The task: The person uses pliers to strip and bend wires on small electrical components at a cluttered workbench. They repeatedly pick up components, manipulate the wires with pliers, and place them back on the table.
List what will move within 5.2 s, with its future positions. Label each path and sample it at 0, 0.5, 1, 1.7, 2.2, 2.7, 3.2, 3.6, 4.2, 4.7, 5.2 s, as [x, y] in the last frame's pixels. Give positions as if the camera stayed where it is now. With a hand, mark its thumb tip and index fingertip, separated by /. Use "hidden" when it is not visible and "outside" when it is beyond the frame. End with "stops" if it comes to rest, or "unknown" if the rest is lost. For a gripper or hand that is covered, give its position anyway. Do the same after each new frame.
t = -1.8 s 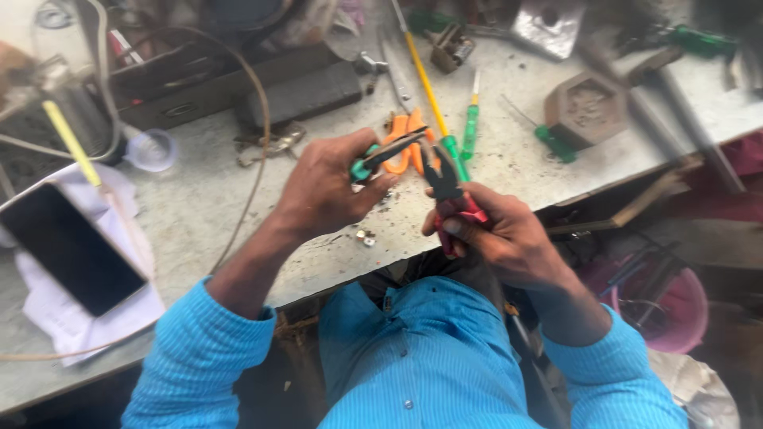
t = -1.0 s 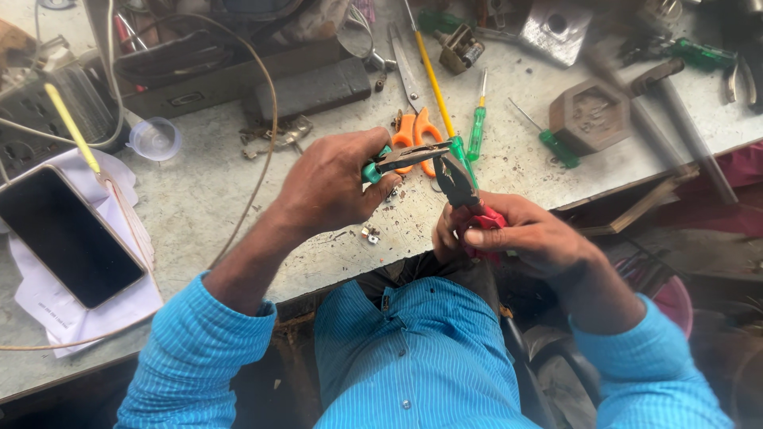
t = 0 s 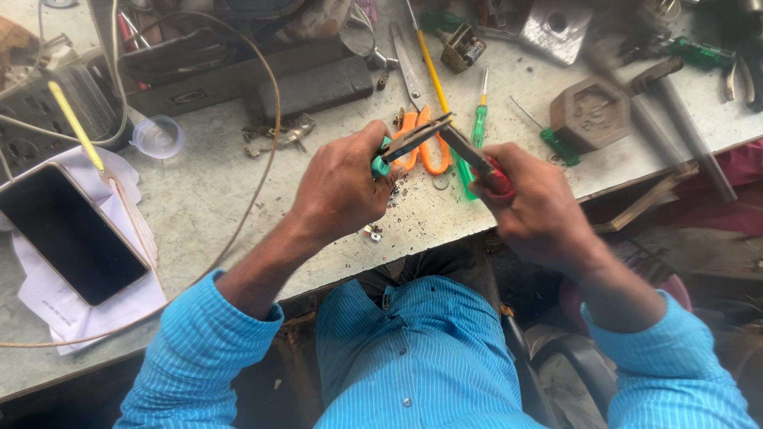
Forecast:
green-handled needle-nose pliers: [401, 147] [396, 166] [396, 135] [410, 156] [419, 105] [406, 139] [393, 146] [390, 124] [392, 156] [392, 130] [391, 165]
red-handled combination pliers: [484, 168] [486, 207] [486, 136] [509, 189] [500, 86] [498, 173] [484, 182] [473, 124] [487, 192] [480, 130] [489, 205]
small metal electrical component: [448, 119] [446, 159] [438, 101] hidden hidden [458, 117] [444, 132] [430, 87] [442, 153] [432, 97] [440, 174]
left hand: [398, 168]/[378, 159] [406, 182]/[398, 165] [390, 149]/[373, 144] [401, 165]/[418, 131] [413, 132]/[401, 103] [410, 165]/[396, 144] [398, 156]/[383, 152] [401, 151]/[379, 149] [388, 154]/[383, 153] [402, 152]/[374, 147] [390, 157]/[384, 153]
right hand: [478, 184]/[483, 168] [492, 238]/[468, 237] [488, 158]/[493, 147] [520, 214]/[503, 214] [486, 135]/[493, 133] [507, 199]/[480, 186] [481, 212]/[475, 217] [486, 135]/[492, 122] [486, 222]/[472, 222] [482, 140]/[492, 118] [498, 234]/[470, 228]

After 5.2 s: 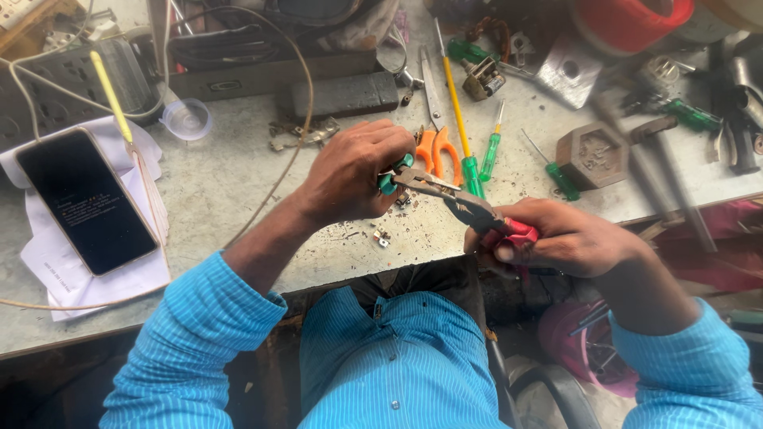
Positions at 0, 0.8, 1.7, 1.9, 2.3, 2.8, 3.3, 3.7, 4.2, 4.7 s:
green-handled needle-nose pliers: [404, 178] [404, 138] [411, 164] [414, 166] [416, 164] [404, 154] [394, 144] [393, 147] [336, 148] [332, 150]
red-handled combination pliers: [496, 225] [500, 163] [493, 131] [493, 131] [493, 131] [493, 131] [493, 131] [509, 162] [555, 133] [510, 176]
small metal electrical component: [449, 192] [444, 109] [459, 151] [464, 150] [463, 145] [444, 131] [434, 113] [433, 117] [361, 117] [355, 122]
left hand: [404, 170]/[399, 165] [417, 164]/[390, 156] [412, 184]/[390, 170] [415, 183]/[393, 167] [416, 184]/[394, 170] [387, 172]/[387, 160] [408, 174]/[393, 172] [403, 175]/[384, 174] [362, 174]/[344, 165] [357, 177]/[340, 169]
right hand: [502, 254]/[475, 246] [499, 182]/[504, 167] [458, 166]/[457, 156] [461, 161]/[456, 151] [459, 157]/[458, 150] [446, 143]/[448, 139] [492, 137]/[488, 128] [498, 189]/[511, 153] [549, 156]/[526, 134] [480, 193]/[462, 168]

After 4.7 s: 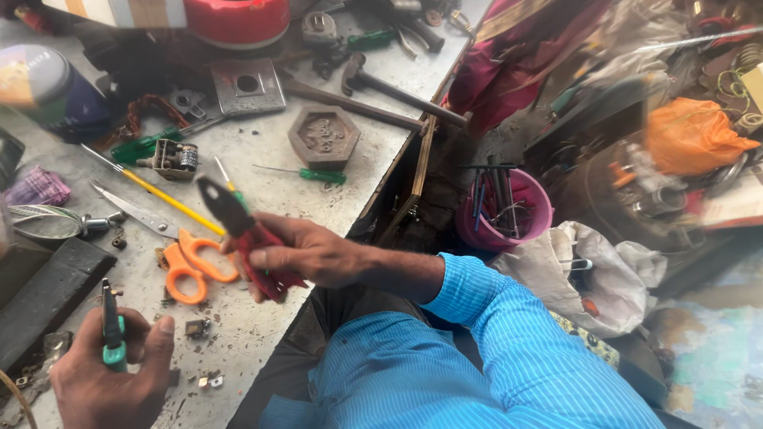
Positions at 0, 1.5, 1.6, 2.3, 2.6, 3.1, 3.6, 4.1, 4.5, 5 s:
green-handled needle-nose pliers: [112, 331] [184, 295] [184, 294] [191, 295] [186, 291] [187, 286] [223, 310] [186, 283] [206, 295] [195, 299]
red-handled combination pliers: [248, 236] [260, 291] [261, 291] [251, 302] [263, 275] [253, 262] [289, 306] [244, 254] [275, 282] [282, 277]
small metal electrical component: [110, 287] [207, 249] [210, 247] [221, 253] [214, 248] [208, 239] [264, 284] [205, 234] [241, 259] [234, 265]
left hand: [167, 325]/[143, 334] [209, 304]/[183, 306] [210, 302]/[187, 299] [212, 303]/[197, 296] [201, 302]/[177, 308] [207, 293]/[179, 303] [229, 311]/[207, 317] [206, 287]/[179, 308] [221, 297]/[198, 309] [207, 297]/[189, 304]
right hand: [256, 257]/[227, 247] [285, 305]/[264, 302] [283, 303]/[261, 299] [288, 307]/[285, 312] [285, 291]/[279, 284] [269, 267]/[263, 245] [326, 316]/[317, 318] [276, 245]/[265, 231] [304, 292]/[296, 286] [307, 279]/[303, 273]

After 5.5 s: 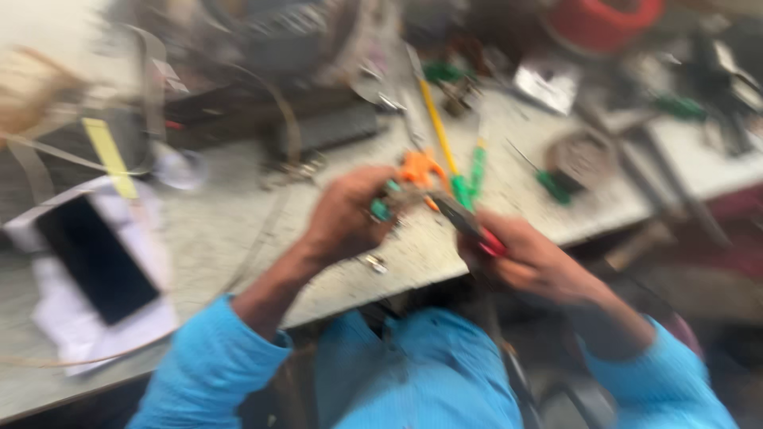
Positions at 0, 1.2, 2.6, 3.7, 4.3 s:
green-handled needle-nose pliers: [395, 200] [336, 231] [319, 182] [347, 195] [388, 188]
red-handled combination pliers: [477, 232] [452, 271] [458, 174] [503, 176] [503, 176]
small metal electrical component: hidden hidden [335, 157] [385, 177] [427, 171]
left hand: [398, 207]/[394, 188] [365, 227]/[352, 215] [348, 196]/[322, 198] [371, 212]/[344, 195] [402, 206]/[371, 193]
right hand: [487, 257]/[466, 247] [441, 303]/[424, 295] [440, 196]/[453, 160] [401, 192]/[405, 176] [430, 182]/[422, 177]

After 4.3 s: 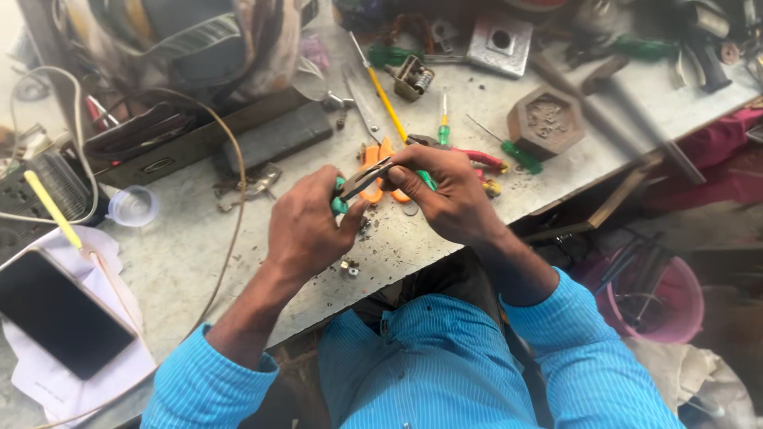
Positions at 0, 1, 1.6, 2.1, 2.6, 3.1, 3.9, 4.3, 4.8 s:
green-handled needle-nose pliers: [353, 186] [354, 180] [297, 187] [285, 184] [291, 185] [291, 189] [312, 180] [328, 180] [339, 179]
red-handled combination pliers: [457, 157] [457, 157] [457, 157] [457, 157] [457, 157] [457, 157] [457, 157] [450, 156] [489, 131]
small metal electrical component: [389, 163] [387, 153] [325, 153] [305, 142] [312, 144] [313, 147] [338, 143] [351, 141] [367, 142]
left hand: [370, 202]/[337, 194] [350, 204]/[341, 193] [316, 198]/[309, 187] [316, 210]/[307, 199] [302, 226]/[317, 194] [308, 224]/[320, 200] [344, 205]/[319, 202] [357, 202]/[331, 202] [363, 205]/[343, 198]
right hand: [391, 175]/[383, 171] [385, 169]/[388, 155] [346, 182]/[355, 162] [327, 176]/[332, 153] [334, 182]/[340, 153] [333, 189]/[337, 157] [440, 130]/[442, 110] [455, 181]/[457, 140] [489, 162]/[470, 143]

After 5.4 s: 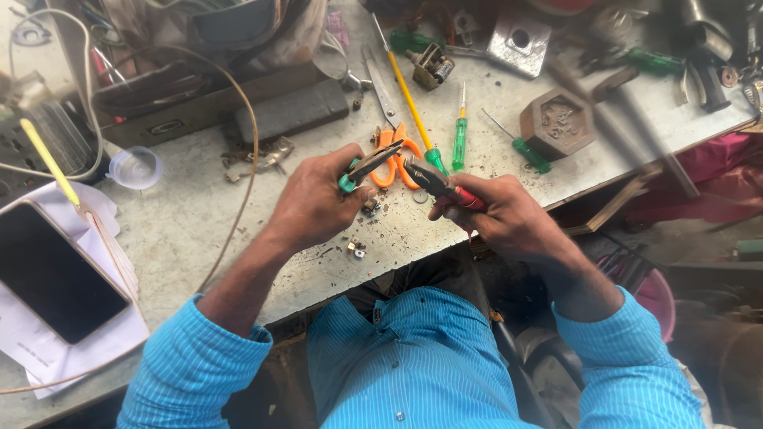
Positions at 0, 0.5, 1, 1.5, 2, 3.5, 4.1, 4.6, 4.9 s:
green-handled needle-nose pliers: [361, 170] [366, 172] [370, 173] [372, 175] [377, 171] [371, 239] [356, 223] [358, 236] [352, 222]
red-handled combination pliers: [451, 193] [451, 194] [456, 194] [461, 195] [466, 182] [473, 252] [453, 205] [462, 248] [444, 202]
small metal electrical component: [399, 145] [407, 152] [412, 154] [417, 155] [419, 143] [410, 221] [390, 186] [400, 221] [378, 180]
left hand: [371, 193]/[354, 190] [369, 190]/[356, 188] [371, 191]/[359, 189] [375, 189]/[360, 187] [392, 192]/[369, 182] [391, 250]/[366, 244] [377, 246]/[350, 239] stops
right hand: [451, 216]/[440, 211] [446, 214]/[439, 217] [452, 215]/[443, 218] [455, 221]/[453, 216] [459, 199]/[476, 177] [481, 288]/[462, 279] [459, 215]/[461, 189] [469, 283]/[446, 276] [446, 200]/[448, 179]

